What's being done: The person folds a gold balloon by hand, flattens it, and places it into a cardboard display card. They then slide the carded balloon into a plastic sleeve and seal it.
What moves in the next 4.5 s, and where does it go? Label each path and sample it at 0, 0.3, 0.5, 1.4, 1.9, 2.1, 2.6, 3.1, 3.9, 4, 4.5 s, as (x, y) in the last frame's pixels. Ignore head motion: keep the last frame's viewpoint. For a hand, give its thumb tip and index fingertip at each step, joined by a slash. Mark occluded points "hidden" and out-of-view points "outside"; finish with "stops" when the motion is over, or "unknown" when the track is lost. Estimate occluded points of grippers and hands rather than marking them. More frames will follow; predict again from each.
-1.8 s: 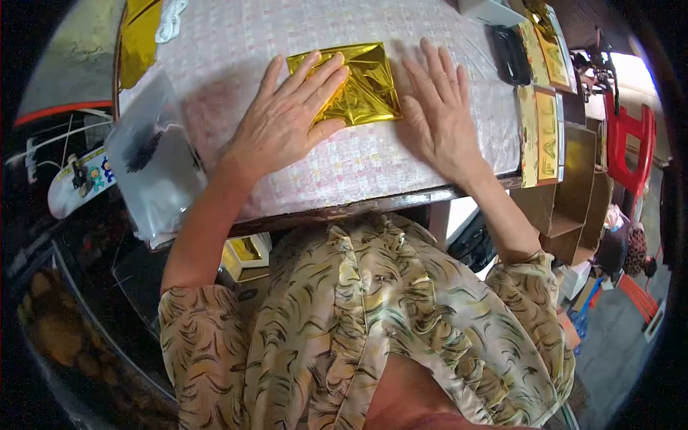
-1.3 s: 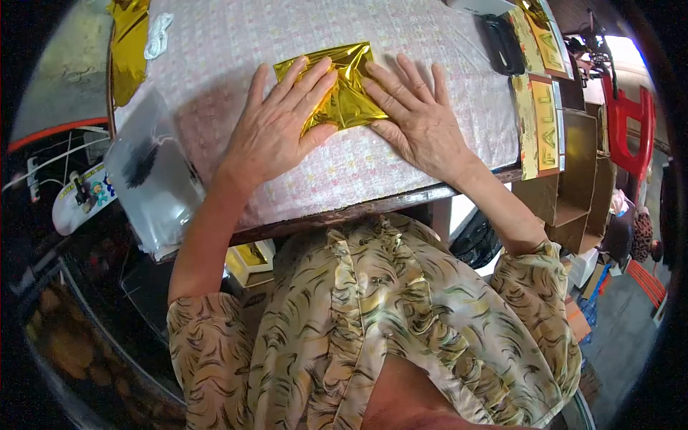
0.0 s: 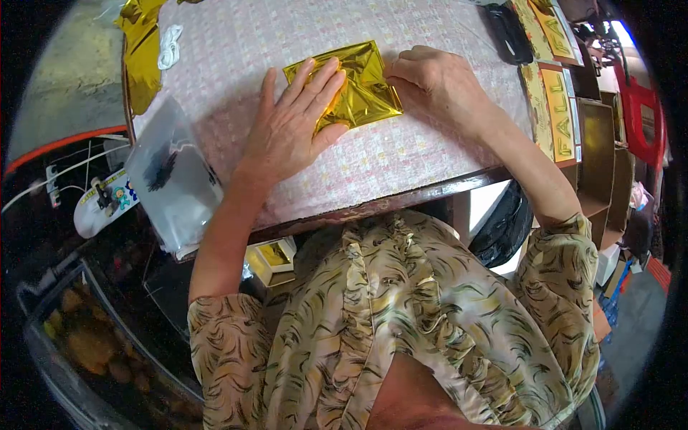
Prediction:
folded gold foil balloon: (344, 87) (342, 88) (342, 88) (345, 89) (335, 91) (333, 93) (331, 96) (336, 90) (336, 94) (337, 95) (338, 121)
left hand: (343, 127)/(341, 75) (343, 128)/(341, 76) (342, 127)/(342, 78) (340, 124)/(347, 79) (340, 125)/(343, 78) (338, 123)/(340, 74) (331, 119)/(339, 72) (334, 110)/(345, 68) (331, 128)/(336, 93) (332, 132)/(328, 118) (213, 101)/(239, 68)
right hand: (399, 85)/(393, 72) (395, 85)/(386, 72) (395, 87)/(385, 73) (408, 101)/(376, 77) (381, 108)/(358, 85) (369, 109)/(354, 90) (368, 107)/(356, 90) (376, 104)/(364, 91) (370, 131)/(356, 110) (367, 135)/(353, 112) (379, 129)/(380, 124)

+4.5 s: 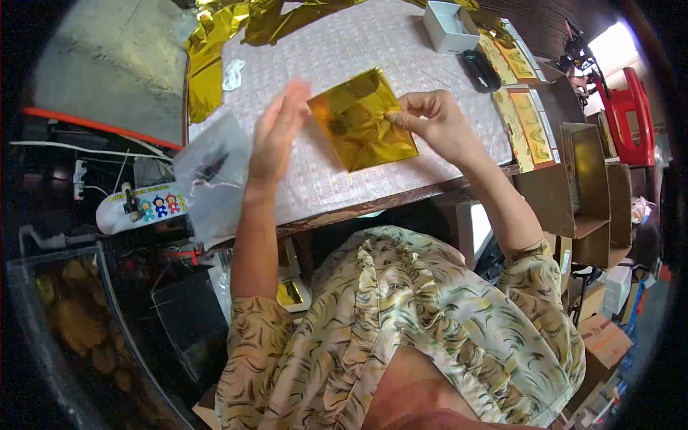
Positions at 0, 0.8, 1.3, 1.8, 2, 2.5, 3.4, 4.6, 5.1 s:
folded gold foil balloon: (362, 119) (386, 117) (548, 119) (585, 145) (581, 143) (565, 130) (401, 113) (370, 137) (413, 102)
cardboard display card: (511, 58) (511, 58) (511, 58) (511, 58) (514, 59) (531, 47) (398, 109) (374, 142) (396, 117)
left hand: (289, 95)/(302, 85) (373, 114)/(376, 103) (503, 94)/(498, 81) (514, 84)/(508, 83) (513, 81)/(508, 84) outside (389, 127)/(393, 108) (358, 146)/(362, 130) (335, 111)/(358, 110)
right hand: (388, 123)/(389, 123) (418, 117)/(415, 117) (567, 133)/(559, 127) (592, 162)/(589, 154) (589, 161)/(586, 152) (584, 146)/(576, 130) (440, 106)/(436, 109) (407, 132)/(403, 135) (432, 119)/(416, 116)

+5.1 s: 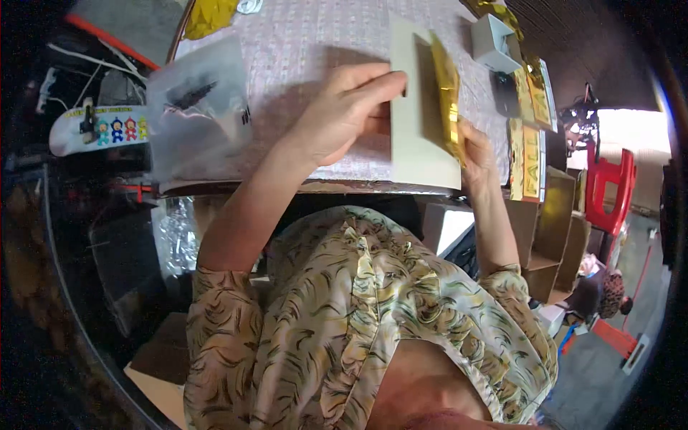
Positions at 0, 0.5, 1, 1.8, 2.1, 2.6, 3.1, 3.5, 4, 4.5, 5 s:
folded gold foil balloon: (448, 99) (426, 104) (433, 92) (442, 116) (438, 122) (441, 114) (437, 114) (422, 120) (414, 125) (413, 125) (431, 139)
cardboard display card: (425, 105) (418, 105) (425, 90) (436, 118) (432, 124) (431, 117) (427, 116) (410, 123) (404, 128) (410, 128) (438, 140)
small white ribbon coil: hidden hidden hidden (331, 85) (331, 84) (399, 104) (408, 119) hidden hidden hidden hidden
left hand: (400, 77)/(416, 87) (352, 80)/(354, 81) (240, 4)/(237, 4) (323, 88)/(323, 68) (328, 89)/(324, 76) (390, 112)/(385, 107) (387, 114)/(397, 94) (381, 122)/(381, 114) (377, 117)/(377, 115) (377, 147)/(376, 138) (382, 68)/(377, 68)
right hand: (460, 123)/(445, 113) (457, 120)/(448, 115) (459, 108)/(453, 105) (471, 136)/(464, 132) (469, 143)/(466, 142) (465, 136)/(459, 131) (454, 143)/(448, 129) (447, 145)/(447, 147) (442, 143)/(434, 138) (442, 142)/(438, 139) (461, 154)/(454, 150)

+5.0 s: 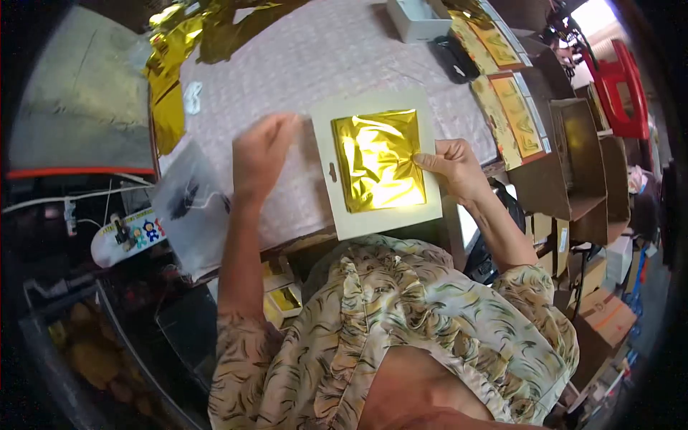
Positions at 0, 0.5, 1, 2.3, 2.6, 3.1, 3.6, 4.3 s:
folded gold foil balloon: (378, 160) (426, 156) (415, 158) (400, 171) (404, 167) (387, 177) (379, 155) (349, 168)
cardboard display card: (376, 163) (426, 152) (414, 155) (395, 172) (399, 166) (384, 179) (375, 159) (344, 173)
thin clear straw: hidden hidden hidden hidden (375, 66) (383, 119) hidden hidden
left hand: (294, 124)/(295, 124) (405, 75)/(407, 67) (345, 79)/(347, 97) (309, 106)/(311, 113) (358, 66)/(353, 61) (361, 129)/(359, 120) (196, 241)/(192, 231) (202, 236)/(199, 230)
right hand: (415, 160)/(409, 158) (460, 154)/(454, 155) (453, 160)/(446, 157) (438, 165)/(428, 159) (439, 161)/(430, 156) (421, 170)/(413, 164) (413, 157)/(403, 146) (379, 166)/(371, 161)

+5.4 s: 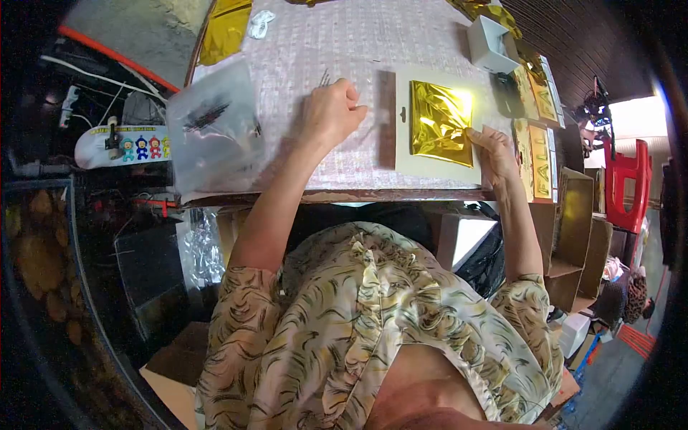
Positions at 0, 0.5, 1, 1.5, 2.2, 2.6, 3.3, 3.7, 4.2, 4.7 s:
folded gold foil balloon: (441, 123) (427, 128) (425, 120) (404, 115) (382, 86) (384, 95) (368, 116) (352, 118) (343, 119) (374, 109)
cardboard display card: (439, 125) (426, 130) (423, 122) (402, 118) (380, 89) (378, 96) (363, 113) (347, 116) (337, 116) (367, 107)
clear plastic sleeve: (335, 102) (332, 112) (345, 114) (339, 114) (321, 80) (316, 95) (324, 115) (338, 114) (342, 113) (369, 106)
left hand: (363, 109)/(351, 101) (364, 113)/(356, 108) (381, 121)/(369, 125) (380, 118)/(367, 125) (371, 138)/(363, 138) (324, 104)/(353, 84) (345, 101)/(372, 85) (361, 118)/(380, 103) (364, 121)/(378, 107) (283, 90)/(302, 79)
right hand: (469, 130)/(463, 125) (457, 132)/(449, 129) (453, 126)/(448, 123) (431, 117)/(429, 119) (415, 96)/(411, 96) (427, 106)/(415, 100) (401, 123)/(397, 117) (389, 126)/(383, 122) (378, 124)/(373, 117) (414, 121)/(407, 107)

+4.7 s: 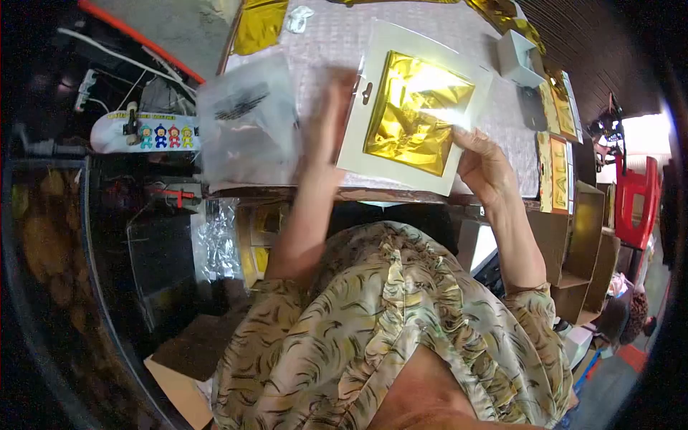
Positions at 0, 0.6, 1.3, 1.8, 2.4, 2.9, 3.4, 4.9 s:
folded gold foil balloon: (418, 113) (426, 129) (424, 127) (413, 129) (404, 137) (401, 125) (433, 145) (419, 143)
cardboard display card: (412, 111) (420, 125) (419, 125) (410, 128) (403, 136) (399, 120) (428, 143) (418, 141)
clear plastic sleeve: (413, 110) (421, 123) (422, 124) (415, 128) (408, 136) (404, 116) (431, 136) (418, 134)
left hand: (332, 85)/(348, 77) (374, 102)/(370, 55) (340, 91)/(396, 89) (389, 130)/(397, 114) (394, 143)/(399, 122) (390, 139)/(384, 114) (380, 107)/(385, 100) (379, 84)/(384, 98)
right hand: (457, 128)/(447, 113) (462, 139)/(457, 129) (460, 138)/(463, 132) (462, 130)/(479, 104) (449, 152)/(458, 148) (464, 134)/(457, 129) (489, 128)/(482, 124) (467, 111)/(458, 111)

